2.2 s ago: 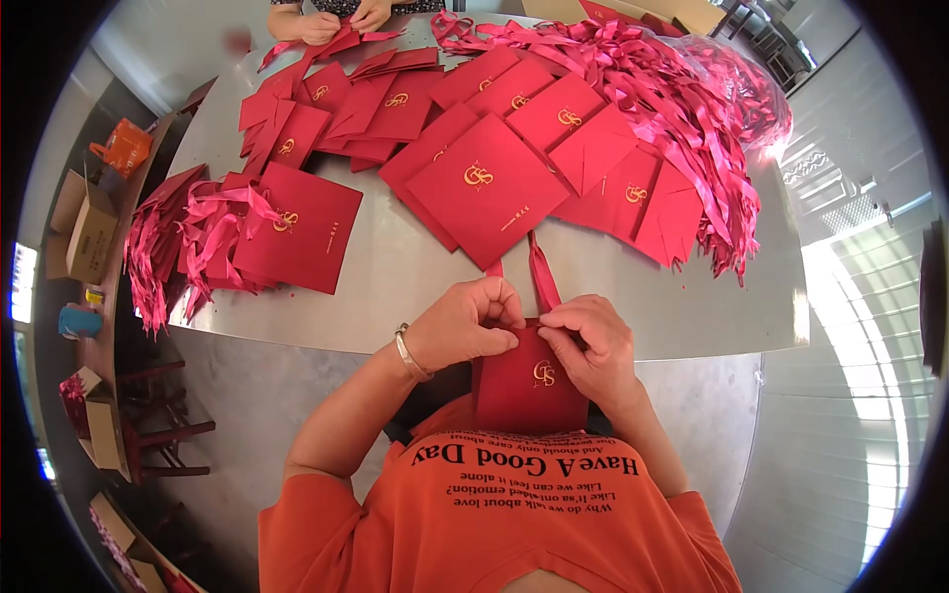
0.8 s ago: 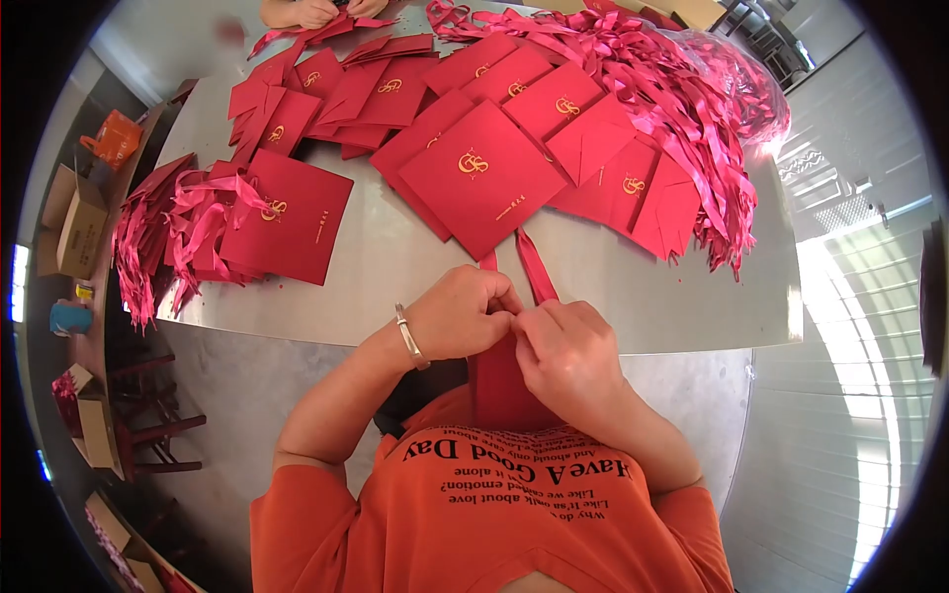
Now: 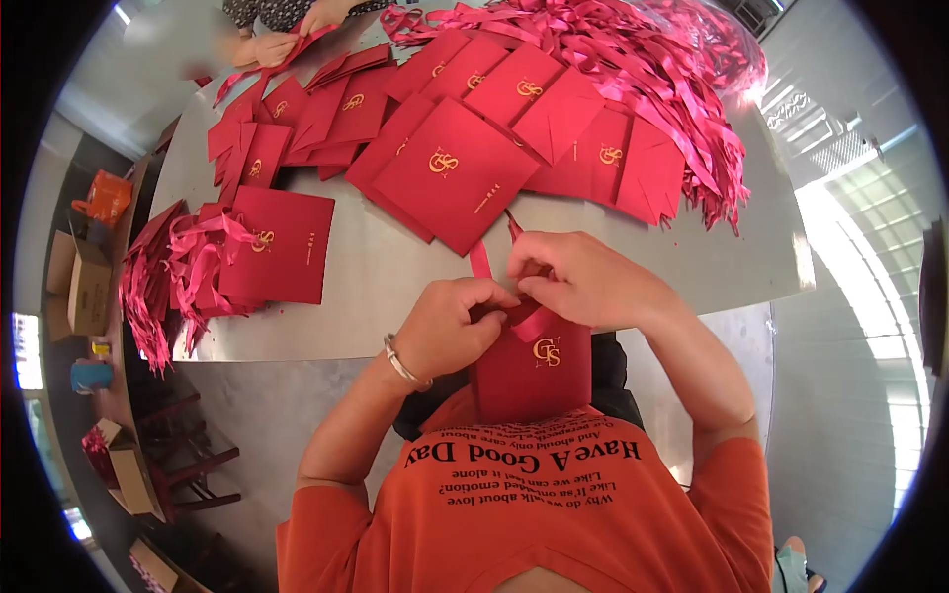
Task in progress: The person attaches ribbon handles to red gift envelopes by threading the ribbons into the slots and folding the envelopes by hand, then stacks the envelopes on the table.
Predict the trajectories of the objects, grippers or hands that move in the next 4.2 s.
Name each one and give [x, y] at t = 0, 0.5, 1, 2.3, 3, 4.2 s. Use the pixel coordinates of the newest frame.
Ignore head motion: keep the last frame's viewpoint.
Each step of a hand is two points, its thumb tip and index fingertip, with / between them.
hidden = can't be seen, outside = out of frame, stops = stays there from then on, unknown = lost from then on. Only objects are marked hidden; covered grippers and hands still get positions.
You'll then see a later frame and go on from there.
pink satin ribbon: [531, 323] [563, 314] [542, 300] [531, 294] [514, 298] [483, 272]
left hand: [500, 320]/[511, 309] [506, 329]/[514, 314] [519, 340]/[514, 325] [478, 320]/[477, 315] [477, 312]/[467, 297] [502, 327]/[493, 320]
right hand: [532, 284]/[523, 276] [528, 319]/[492, 305] [519, 318]/[498, 304] [561, 324]/[587, 296] [559, 309]/[572, 277] [481, 224]/[493, 214]

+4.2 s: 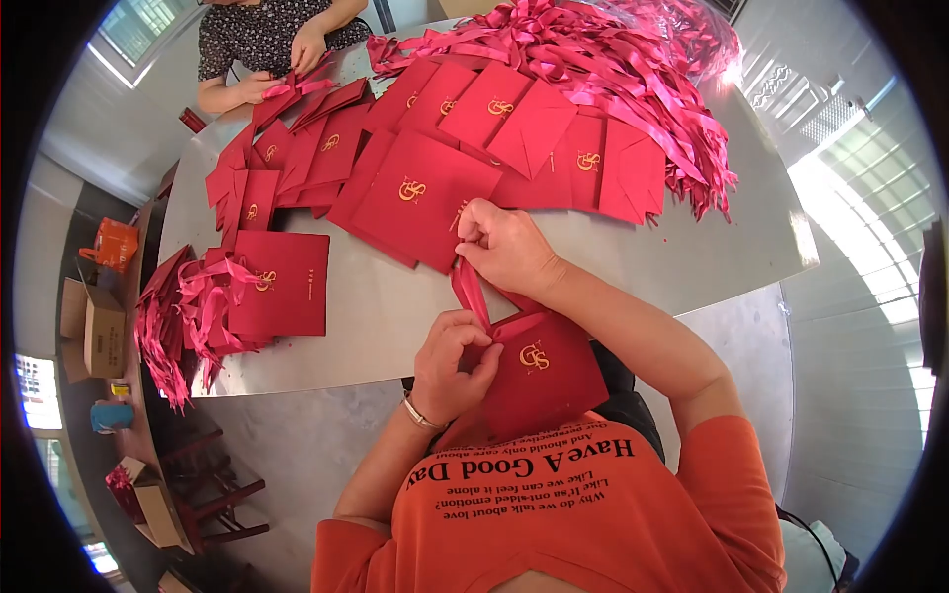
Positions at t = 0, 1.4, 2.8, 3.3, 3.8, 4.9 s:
red gift envelope with gold logo: [540, 371] [454, 346] [305, 279] stops
pink satin ribbon: [470, 292] [412, 303] [250, 280] [249, 287] [249, 287] hidden
red gift envelope with gold logo: [424, 199] [424, 199] [424, 199] [430, 193] [452, 188] [555, 233]
left hand: [493, 343]/[480, 337] [387, 321]/[393, 304] [271, 307]/[241, 324] [448, 262]/[402, 230] [421, 264]/[386, 231] [503, 234]/[503, 201]
right hand: [464, 246]/[474, 235] [600, 286]/[596, 286] [557, 261]/[563, 252] [485, 202]/[515, 165] [508, 195]/[517, 196] [586, 274]/[588, 258]

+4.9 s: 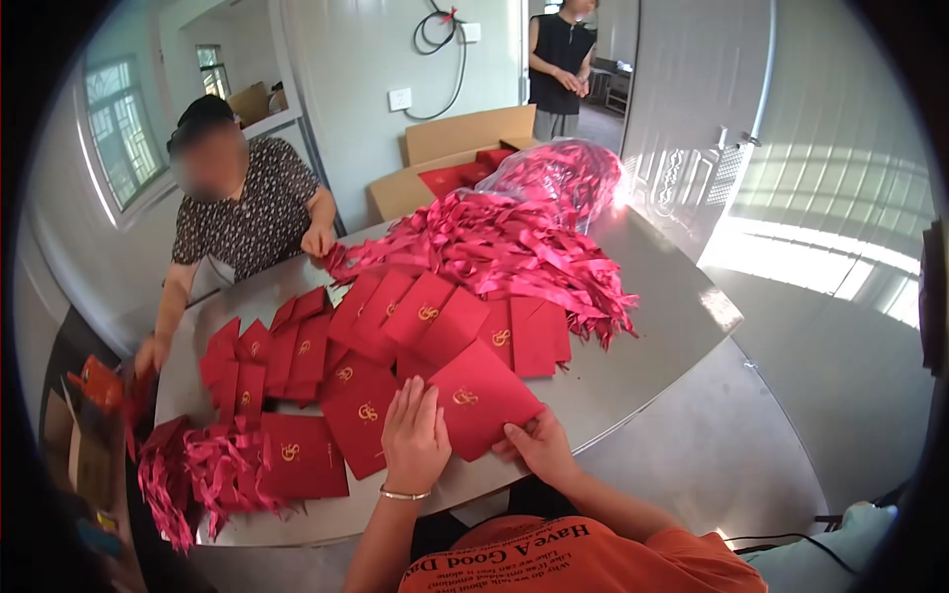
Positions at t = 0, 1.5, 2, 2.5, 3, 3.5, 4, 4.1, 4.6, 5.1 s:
red gift envelope with gold logo: [479, 400] [507, 489] [473, 503] [484, 496] [479, 491] [478, 495] [478, 494] [481, 495] [476, 500] [487, 505]
pink satin ribbon: hidden hidden hidden hidden hidden [606, 315] [613, 371] [580, 360] [529, 461] [473, 448]
left hand: [437, 410]/[431, 388] [482, 461]/[484, 448] [451, 479]/[448, 465] [474, 469]/[469, 458] [460, 460]/[457, 452] [456, 462]/[453, 456] [461, 462]/[458, 455] [463, 460]/[461, 453] [454, 468]/[452, 455] [463, 469]/[457, 454]
right hand: [509, 424]/[510, 412] [524, 451]/[528, 434] [488, 472]/[485, 459] [524, 407]/[521, 400] [601, 322]/[605, 316] [601, 319]/[603, 317] [636, 345]/[638, 322] [591, 359]/[584, 349] [473, 407]/[473, 400] [473, 450]/[468, 444]

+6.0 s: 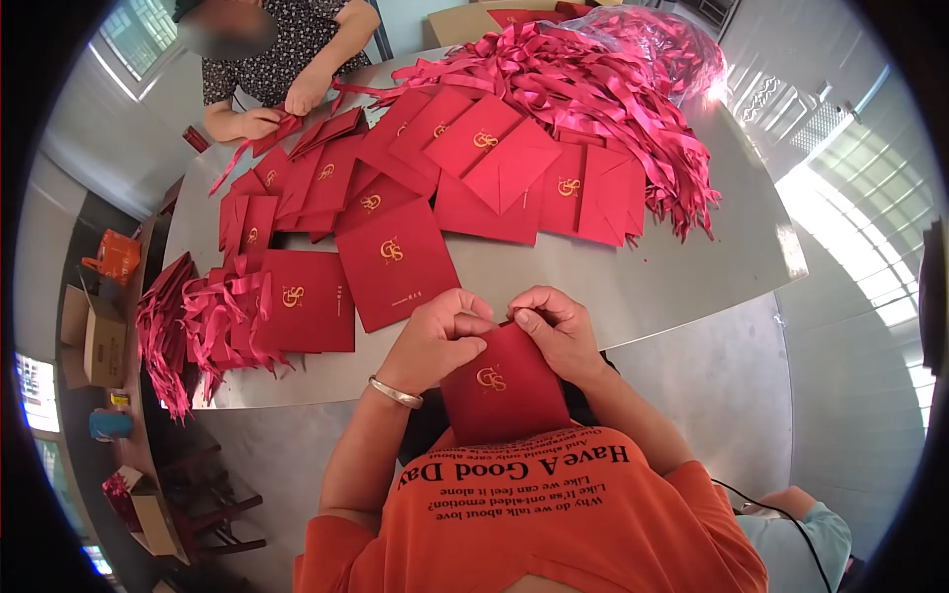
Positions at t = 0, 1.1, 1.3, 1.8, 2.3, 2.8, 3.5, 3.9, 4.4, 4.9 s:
red gift envelope with gold logo: [503, 384] [505, 392] [508, 395] [508, 396] [512, 393] [512, 396] [514, 391] [515, 390] [519, 390] [520, 397]
pink satin ribbon: [504, 322] [504, 331] [505, 333] [509, 333] [519, 333] [514, 334] [516, 327] [533, 323] [543, 313] [525, 325]
left hand: [480, 347]/[486, 315] [492, 365]/[496, 330] [491, 361]/[489, 334] [493, 370]/[487, 336] [491, 370]/[490, 337] [493, 364]/[489, 336] [497, 354]/[489, 328] [509, 364]/[513, 348] stops
right hand: [518, 315]/[511, 310] [520, 321]/[515, 320] [519, 325]/[512, 322] [520, 327]/[513, 322] [540, 314]/[533, 317] [528, 323]/[519, 320] [529, 318]/[520, 315] [548, 309]/[540, 309] [557, 299]/[547, 302] [535, 315]/[527, 315]

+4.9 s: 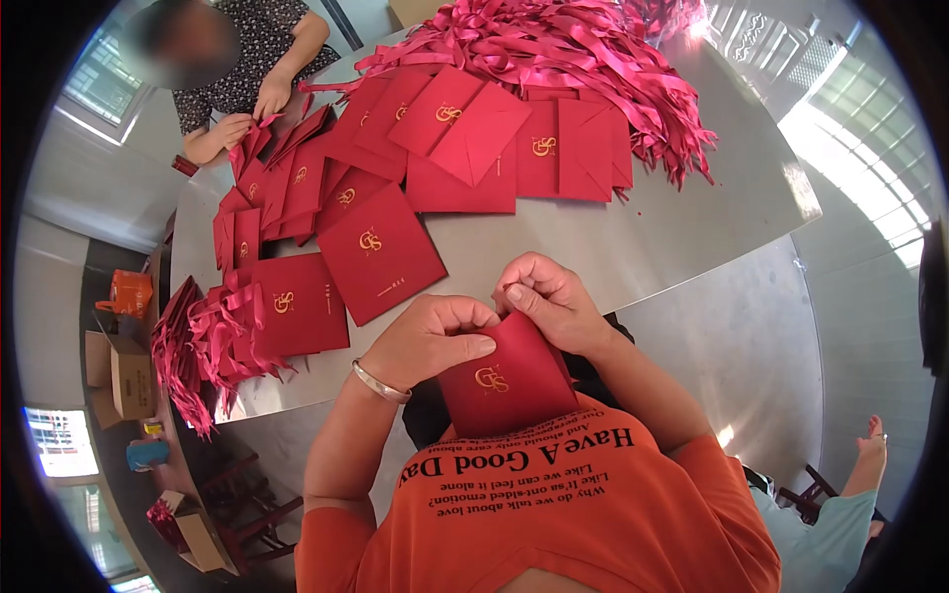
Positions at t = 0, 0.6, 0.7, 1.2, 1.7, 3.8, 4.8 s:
red gift envelope with gold logo: [504, 378] [502, 375] [501, 375] [502, 373] [498, 366] hidden [531, 349]
pink satin ribbon: [501, 301] [503, 298] [503, 298] [503, 293] [516, 310] hidden [568, 315]
left hand: [490, 347]/[500, 329] [484, 343]/[502, 324] [484, 345]/[504, 325] [493, 340]/[503, 326] [495, 309]/[492, 315] unknown
right hand: [511, 289]/[503, 290] [514, 285]/[509, 285] [511, 286]/[502, 285] [510, 285]/[504, 285] [534, 315]/[525, 308] unknown

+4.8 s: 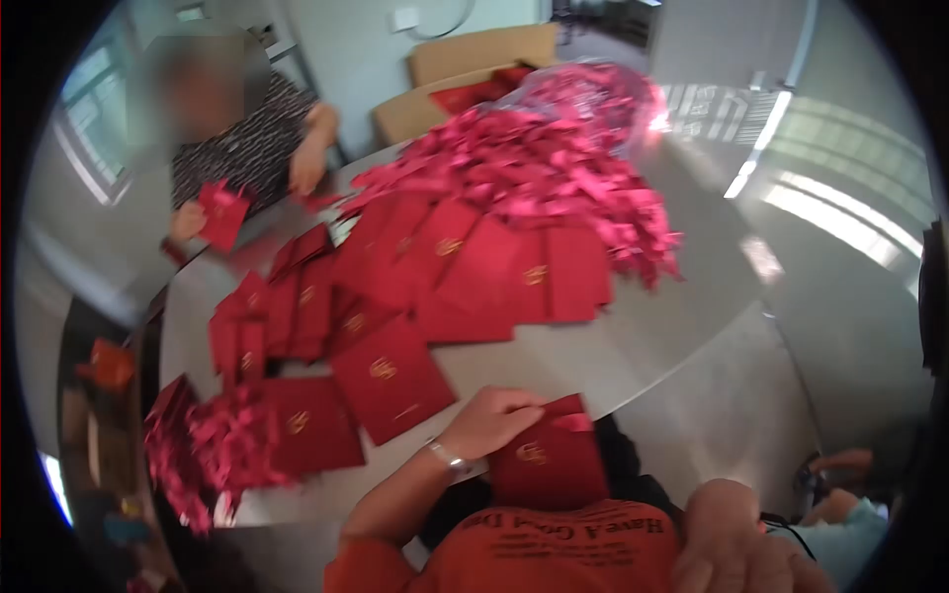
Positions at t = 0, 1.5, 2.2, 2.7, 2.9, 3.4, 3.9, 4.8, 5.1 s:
red gift envelope with gold logo: [546, 457] [537, 447] [538, 450] [537, 459] [545, 471] [558, 478] [547, 478] [536, 469] [536, 471]
pink satin ribbon: [574, 424] [566, 419] [566, 419] [565, 426] [567, 437] [576, 451] [551, 425] [561, 422] [581, 414]
left hand: [538, 412]/[543, 407] [533, 408]/[547, 409] [532, 408]/[545, 407] [541, 416]/[545, 411] [543, 432]/[546, 424] [554, 444]/[543, 438] [538, 439]/[539, 432] [526, 426]/[527, 420] [526, 425]/[525, 419]
right hand: outside [588, 435]/[572, 445] [544, 516]/[526, 510] [611, 391]/[594, 386] [562, 397]/[552, 396] [555, 433]/[533, 430] [535, 355]/[532, 348] [603, 434]/[601, 422] [652, 411]/[629, 389]

